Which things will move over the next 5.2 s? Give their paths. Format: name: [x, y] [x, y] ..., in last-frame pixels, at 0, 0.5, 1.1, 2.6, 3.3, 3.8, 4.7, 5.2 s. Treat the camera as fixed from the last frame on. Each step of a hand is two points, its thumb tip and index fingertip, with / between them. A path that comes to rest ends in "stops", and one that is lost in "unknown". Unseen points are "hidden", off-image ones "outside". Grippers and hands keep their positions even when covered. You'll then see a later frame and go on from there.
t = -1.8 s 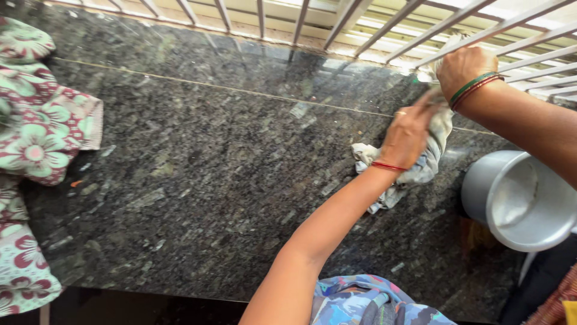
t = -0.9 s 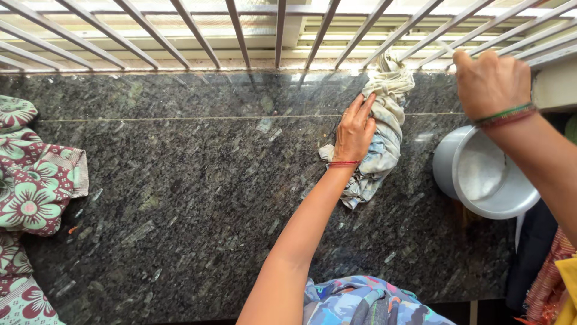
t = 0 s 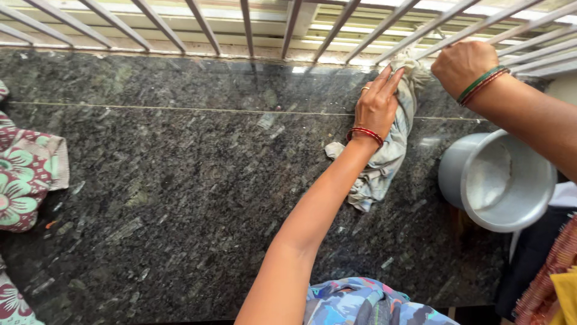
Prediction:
ragged off-white and blue cloth: [392, 146] [391, 145] [389, 143] [397, 149] [326, 209] [345, 211] [368, 223] [374, 209]
green-handled screwdriver: [445, 40] [461, 54] [453, 52] [468, 144] [457, 212] [404, 224] [392, 205] [392, 205]
left hand: [388, 97]/[401, 70] [400, 106]/[395, 73] [392, 104]/[396, 72] [410, 98]/[413, 61] [294, 232]/[291, 208] [374, 140]/[376, 113] [436, 202]/[431, 187] [438, 223]/[422, 214]
right hand: [448, 67]/[452, 71] [464, 73]/[463, 59] [453, 65]/[456, 61] [503, 169]/[506, 147] [504, 249]/[511, 229] [446, 267]/[450, 248] [510, 195]/[521, 187] [447, 171]/[465, 157]

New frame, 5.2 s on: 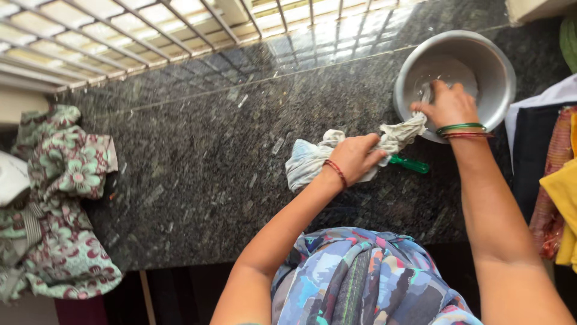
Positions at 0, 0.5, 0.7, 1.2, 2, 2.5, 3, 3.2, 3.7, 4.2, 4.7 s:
ragged off-white and blue cloth: [338, 155] [341, 147] [353, 140] [378, 134] [368, 128] [300, 119] [275, 80] [300, 92] [310, 84] [326, 81] [326, 75]
round aluminium pot: [454, 86] [454, 86] [454, 86] [454, 86] [454, 86] [461, 83] [498, 56] stops
left hand: [384, 152]/[372, 148] [390, 126]/[386, 116] [402, 111]/[405, 100] [427, 123]/[424, 73] [385, 98]/[394, 82] [283, 67]/[282, 50] [270, 41]/[284, 18] [311, 58]/[331, 42] [325, 59]/[331, 17] [357, 70]/[369, 44] [359, 50]/[358, 22]
right hand: [418, 109]/[438, 90] [420, 82]/[422, 98] [437, 93]/[415, 98] [449, 90]/[446, 79] [420, 106]/[427, 65] [419, 123]/[427, 121] [444, 67]/[466, 48] [352, 66]/[354, 35] outside outside outside

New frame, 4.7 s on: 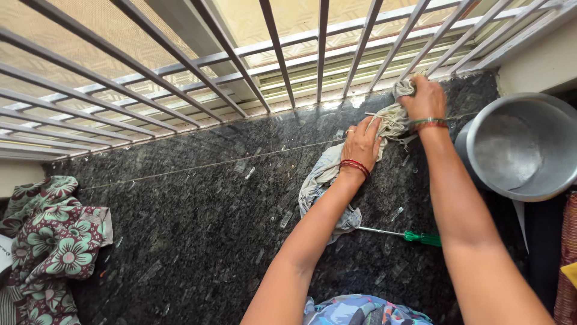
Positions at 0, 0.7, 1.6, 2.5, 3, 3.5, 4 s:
ragged off-white and blue cloth: [347, 158] [362, 157] [357, 167] [357, 160] stops
green-handled screwdriver: [404, 235] [404, 235] [480, 213] [450, 65] stops
left hand: [381, 139]/[379, 117] [359, 156]/[369, 135] [354, 155]/[359, 137] stops
right hand: [406, 94]/[413, 79] [415, 80]/[419, 47] [477, 241]/[482, 220] [455, 78]/[460, 82] [447, 69]/[453, 63] [452, 65]/[458, 69] [455, 67]/[458, 70]

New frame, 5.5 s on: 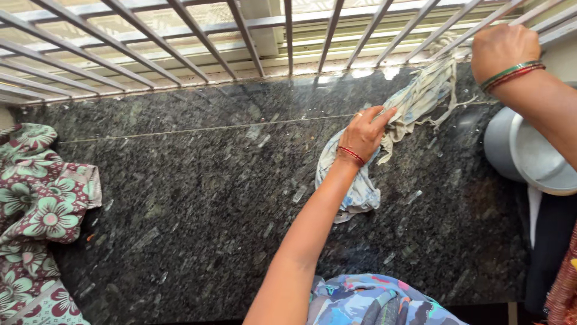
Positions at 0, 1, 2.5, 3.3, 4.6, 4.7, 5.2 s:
ragged off-white and blue cloth: [382, 134] [381, 132] [381, 173] [387, 149] stops
green-handled screwdriver: [469, 40] hidden [501, 113] [452, 83] [451, 46] [445, 44] [469, 41]
left hand: [381, 124]/[395, 108] [379, 123]/[392, 107] [369, 184]/[365, 174] [380, 160]/[386, 151] [373, 174]/[377, 165] stops
right hand: [486, 49]/[493, 51] [479, 49]/[485, 47] [504, 124]/[506, 113] [451, 93]/[454, 78] [470, 57]/[464, 56] [458, 56]/[458, 59] [490, 47]/[482, 47]

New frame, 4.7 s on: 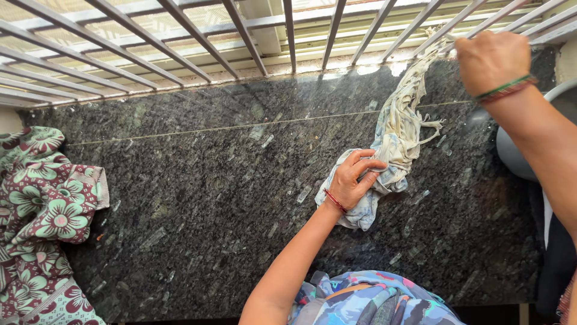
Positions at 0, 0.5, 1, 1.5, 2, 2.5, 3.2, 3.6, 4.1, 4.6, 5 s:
green-handled screwdriver: [454, 39] [479, 35] [452, 35] [473, 39] [448, 70] [455, 48] [452, 36] [458, 42] [463, 48] [468, 55] [473, 74]
left hand: [377, 174]/[381, 165] [375, 171]/[381, 164] [375, 174]/[380, 165] [375, 172]/[380, 163] [374, 171]/[378, 162] [376, 171]/[379, 162] [376, 172]/[379, 163] [375, 170]/[379, 162] [377, 170]/[380, 162] [376, 171]/[379, 163] [394, 183]/[393, 153]
right hand: [467, 51]/[467, 54] [502, 42]/[493, 42] [468, 41]/[471, 43] [480, 53]/[479, 39] [463, 76]/[464, 70] [463, 52]/[456, 39] [464, 46]/[467, 49] [466, 56]/[469, 55] [439, 52]/[448, 56] [468, 65]/[472, 53] [473, 85]/[474, 74]

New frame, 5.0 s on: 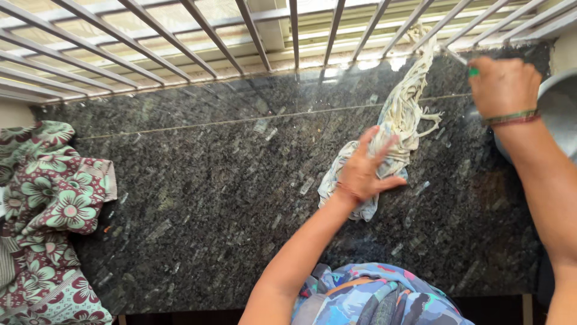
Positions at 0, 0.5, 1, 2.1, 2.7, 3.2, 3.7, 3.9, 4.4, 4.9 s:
ragged off-white and blue cloth: [392, 140] [384, 180] [378, 169] [399, 159] [381, 145] stops
green-handled screwdriver: [470, 68] [440, 113] [448, 80] [429, 88] [426, 61] [423, 39] [419, 39] [417, 39] [457, 60] [437, 41]
left hand: [395, 174]/[393, 145] [364, 225]/[375, 221] [367, 179]/[374, 166] [398, 188]/[411, 175] [372, 163]/[376, 147] stops
right hand: [470, 78]/[471, 67] [441, 119]/[436, 109] [445, 87]/[447, 77] [426, 98]/[431, 83] [435, 55]/[437, 58] [440, 48]/[442, 53] [436, 38]/[437, 41] [426, 44]/[423, 38] [456, 74]/[460, 56] [440, 52]/[441, 38]

